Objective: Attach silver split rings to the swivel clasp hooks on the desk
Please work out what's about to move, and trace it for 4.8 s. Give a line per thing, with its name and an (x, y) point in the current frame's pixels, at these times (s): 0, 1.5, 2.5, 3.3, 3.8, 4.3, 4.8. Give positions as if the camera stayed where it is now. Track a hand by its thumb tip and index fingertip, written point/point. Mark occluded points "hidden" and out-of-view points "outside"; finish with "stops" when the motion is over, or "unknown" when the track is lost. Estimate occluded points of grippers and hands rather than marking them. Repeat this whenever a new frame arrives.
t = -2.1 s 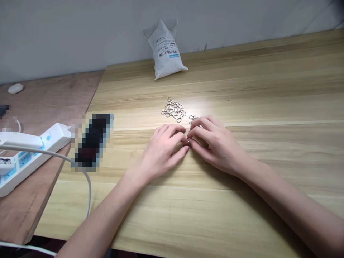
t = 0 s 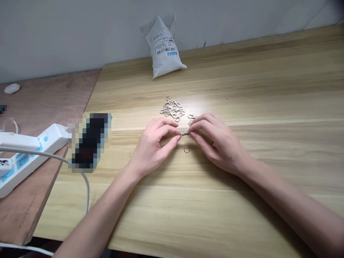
silver swivel clasp hook: (184, 134) (189, 141) stops
left hand: (178, 137)/(181, 137) (185, 149)/(188, 150) stops

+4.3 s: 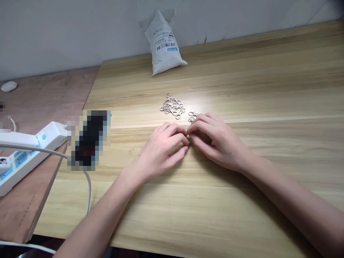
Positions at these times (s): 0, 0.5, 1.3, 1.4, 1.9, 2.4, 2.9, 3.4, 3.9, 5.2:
left hand: (186, 147)/(188, 147) (186, 147)/(189, 148) (186, 147)/(189, 147) (186, 147)/(189, 147) (186, 147)/(188, 148) (186, 147)/(188, 148) (186, 147)/(188, 148) (184, 143)/(187, 142) (185, 140)/(188, 139) (182, 136)/(185, 137)

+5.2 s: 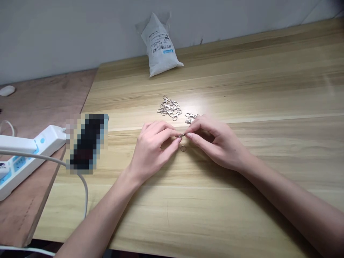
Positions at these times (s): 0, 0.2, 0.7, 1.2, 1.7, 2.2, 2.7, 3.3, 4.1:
right hand: (189, 134)/(187, 139) (189, 136)/(188, 140) (189, 139)/(190, 144) (188, 140)/(190, 145) (189, 141)/(189, 145) stops

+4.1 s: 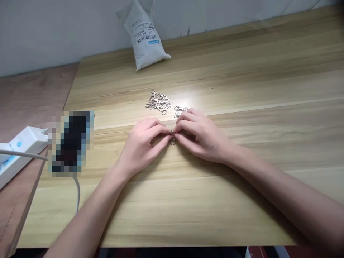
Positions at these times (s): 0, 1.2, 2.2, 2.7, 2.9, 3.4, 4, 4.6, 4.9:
left hand: (171, 136)/(173, 136) (165, 132)/(168, 134) (152, 123)/(155, 113) (158, 125)/(164, 115) (169, 119)/(175, 114) (170, 115)/(171, 119) (166, 120)/(172, 122) (170, 120)/(176, 121) (170, 121)/(175, 121)
right hand: (178, 134)/(176, 137) (180, 128)/(178, 133) (180, 130)/(178, 133) (188, 115)/(186, 116) (186, 115)/(181, 115) (183, 115)/(181, 119) (186, 113)/(183, 119) (180, 123)/(176, 124) (180, 122)/(176, 125)

